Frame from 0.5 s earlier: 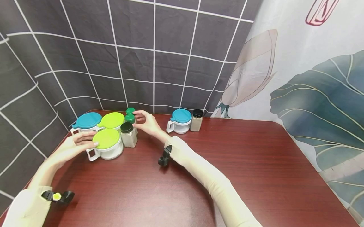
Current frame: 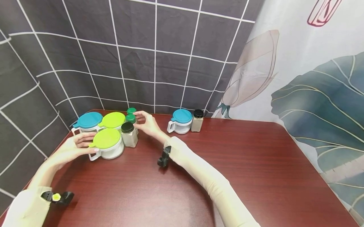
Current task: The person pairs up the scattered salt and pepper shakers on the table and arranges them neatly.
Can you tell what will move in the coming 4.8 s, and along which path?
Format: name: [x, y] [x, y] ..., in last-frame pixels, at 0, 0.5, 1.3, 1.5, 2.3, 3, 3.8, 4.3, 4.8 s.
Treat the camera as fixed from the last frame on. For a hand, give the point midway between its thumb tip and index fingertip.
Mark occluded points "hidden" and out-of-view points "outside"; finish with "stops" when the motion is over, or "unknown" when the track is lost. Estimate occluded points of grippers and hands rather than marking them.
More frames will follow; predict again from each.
white seasoning pot with lime-green lid: [108, 143] [108, 143] [108, 143] [108, 143] [108, 143] [108, 142] [112, 145] [122, 146] [130, 145]
glass shaker with green cap: [132, 124] [132, 124] [140, 124] [140, 125] [140, 125] [142, 125] [146, 127] [149, 129] [153, 130]
left hand: [96, 142] [96, 143] [96, 149] [95, 148] [95, 148] [94, 146] [96, 148] [107, 149] [114, 149]
right hand: [135, 120] [135, 120] [141, 120] [142, 120] [140, 121] [142, 121] [146, 122] [149, 124] [154, 126]

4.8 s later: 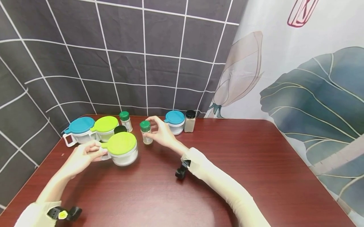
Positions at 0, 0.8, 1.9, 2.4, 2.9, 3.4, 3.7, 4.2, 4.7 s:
white seasoning pot with lime-green lid: [123, 148] [133, 149] [148, 146] [155, 146] [162, 143] [169, 141] [172, 141] [178, 142] [183, 141]
glass shaker with green cap: [146, 132] [157, 135] [171, 136] [178, 136] [184, 136] [190, 136] [195, 137] [203, 140] [209, 140]
left hand: [106, 152] [118, 153] [135, 150] [142, 149] [149, 147] [156, 144] [159, 144] [165, 144] [172, 143]
right hand: [146, 128] [158, 131] [172, 132] [179, 133] [185, 132] [192, 133] [197, 133] [206, 136] [211, 136]

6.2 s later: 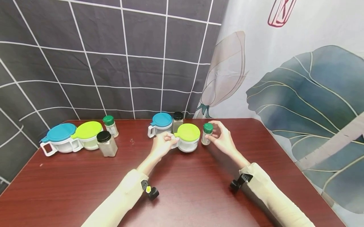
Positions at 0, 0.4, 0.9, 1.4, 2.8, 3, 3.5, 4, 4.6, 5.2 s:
white seasoning pot with lime-green lid: [188, 137] [192, 136] [194, 132] [201, 130] [208, 125] stops
glass shaker with green cap: [207, 134] [210, 131] [212, 130] [217, 128] [223, 125] stops
left hand: [178, 139] [183, 138] [186, 135] [193, 132] [202, 127] stops
right hand: [210, 130] [213, 127] [216, 126] [220, 124] [226, 121] [226, 121] [226, 122] [225, 123] [226, 125] [228, 124]

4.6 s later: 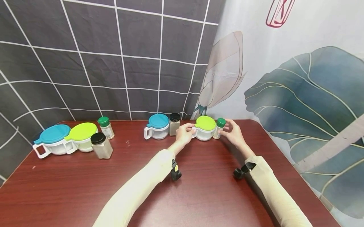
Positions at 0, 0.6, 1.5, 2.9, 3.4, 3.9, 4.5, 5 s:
left hand: [198, 128] [199, 128] [198, 127] [185, 132] [178, 134] [170, 136] [161, 137] [156, 138]
right hand: [224, 126] [226, 126] [227, 126] [231, 126] [225, 129] [217, 129] [205, 130] [196, 131]

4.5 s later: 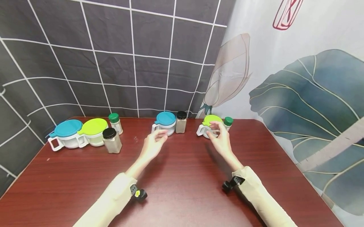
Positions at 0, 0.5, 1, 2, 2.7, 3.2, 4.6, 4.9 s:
left hand: [169, 134] [164, 134] [159, 134] [147, 138] [139, 138] [132, 136] [104, 133] [99, 133]
right hand: [211, 128] [202, 129] [194, 131] [180, 134] [172, 135] [166, 136] [142, 135] [138, 135]

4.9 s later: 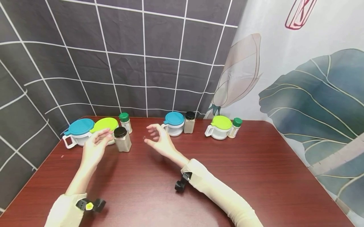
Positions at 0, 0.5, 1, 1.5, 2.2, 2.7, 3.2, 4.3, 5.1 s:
left hand: [111, 132] [104, 130] [97, 132] [91, 132] [80, 132] [75, 132] [69, 134] [65, 139] [62, 143]
right hand: [148, 134] [141, 135] [137, 136] [131, 136] [127, 136] stops

